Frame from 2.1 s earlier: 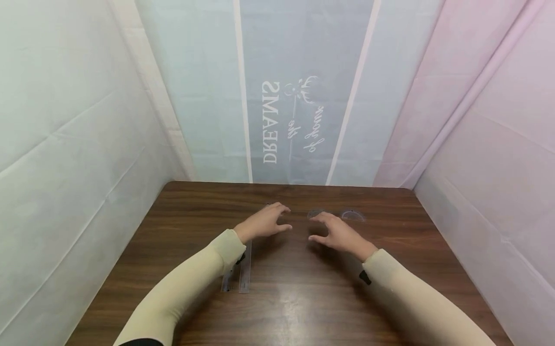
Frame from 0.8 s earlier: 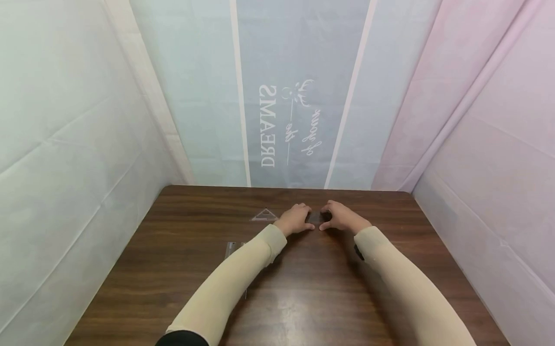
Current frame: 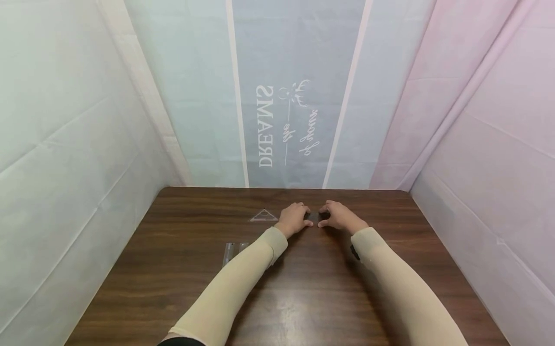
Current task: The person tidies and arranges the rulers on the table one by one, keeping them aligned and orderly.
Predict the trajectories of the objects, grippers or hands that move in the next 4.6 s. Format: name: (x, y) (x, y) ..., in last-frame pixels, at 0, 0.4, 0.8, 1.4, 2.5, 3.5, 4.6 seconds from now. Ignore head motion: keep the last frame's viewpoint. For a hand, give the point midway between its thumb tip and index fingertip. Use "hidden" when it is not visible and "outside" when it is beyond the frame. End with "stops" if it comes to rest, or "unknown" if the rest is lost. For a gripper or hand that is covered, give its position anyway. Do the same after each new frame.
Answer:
clear protractor: (314, 218) (314, 218) (314, 217) (314, 217) (314, 218) (300, 224) (285, 241)
left hand: (316, 220) (316, 220) (317, 220) (317, 218) (316, 220) (302, 227) (285, 244)
right hand: (323, 220) (324, 220) (323, 220) (323, 219) (323, 221) (311, 229) (296, 246)

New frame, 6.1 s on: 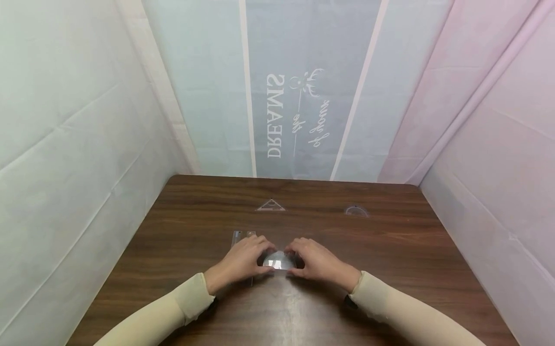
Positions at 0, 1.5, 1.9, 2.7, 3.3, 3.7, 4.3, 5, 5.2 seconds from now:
clear protractor: (279, 260) (277, 274) (277, 275) stops
left hand: (278, 263) (276, 277) (276, 278) (276, 279) (275, 279) (275, 278) (276, 277) (283, 267) (285, 264)
right hand: (291, 265) (288, 279) (288, 280) (288, 281) (287, 281) (287, 280) (288, 280) (294, 273) (297, 270)

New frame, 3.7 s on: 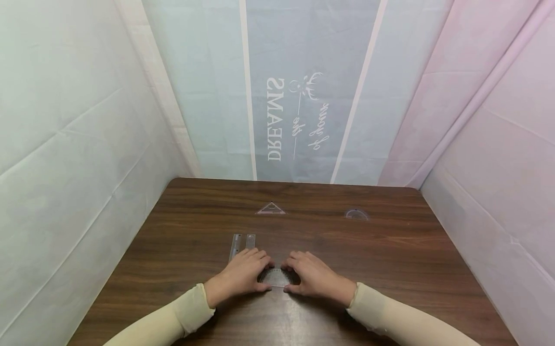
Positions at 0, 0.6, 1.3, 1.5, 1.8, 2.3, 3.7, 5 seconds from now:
left hand: (274, 280) (276, 280) (282, 269) (285, 266) (292, 261) (304, 251) (329, 227) (347, 222)
right hand: (287, 282) (287, 282) (293, 275) (297, 273) (303, 267) (315, 256) (350, 231) (367, 220)

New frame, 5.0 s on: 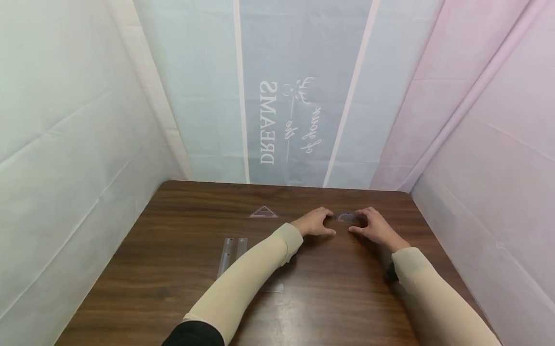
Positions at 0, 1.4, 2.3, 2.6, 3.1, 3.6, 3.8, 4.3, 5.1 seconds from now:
purple-tinted protractor: (349, 218) (347, 217) (345, 219) (345, 220) (345, 220) (345, 220) (344, 220) (339, 219) (327, 222)
left hand: (339, 225) (345, 221) (346, 222) (346, 222) (346, 222) (344, 222) (343, 222) (340, 221) (327, 223)
right hand: (358, 222) (358, 221) (357, 223) (357, 225) (358, 225) (357, 225) (355, 225) (352, 224) (338, 227)

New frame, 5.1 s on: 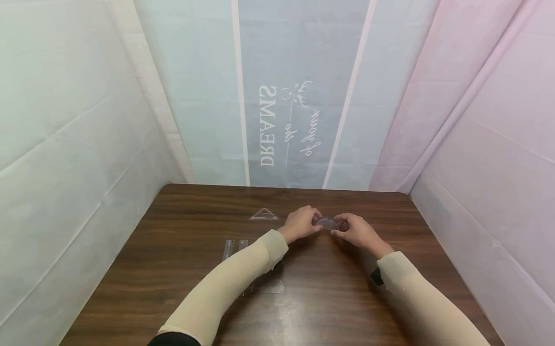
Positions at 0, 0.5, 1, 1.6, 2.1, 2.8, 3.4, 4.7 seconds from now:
purple-tinted protractor: (327, 223) (318, 229) (312, 234) (309, 246) (305, 258) (304, 272) (304, 280) (304, 285)
left hand: (326, 225) (317, 231) (313, 236) (310, 248) (305, 259) (303, 275) (304, 283) (302, 289)
right hand: (338, 228) (329, 234) (324, 239) (322, 251) (318, 262) (318, 278) (316, 286) (316, 291)

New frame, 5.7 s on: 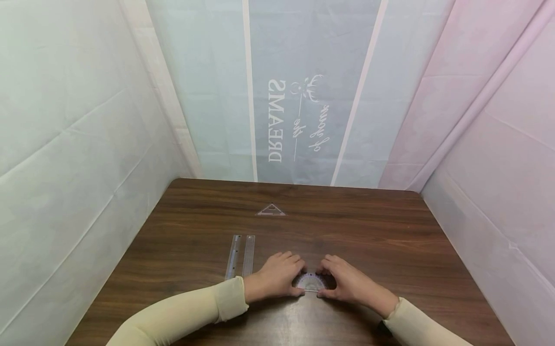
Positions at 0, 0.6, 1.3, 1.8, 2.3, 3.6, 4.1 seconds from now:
left hand: (309, 287) (307, 281) (289, 243) (274, 222) (271, 212) stops
right hand: (322, 288) (319, 285) (304, 253) (295, 232) (287, 219) (281, 216) (280, 217)

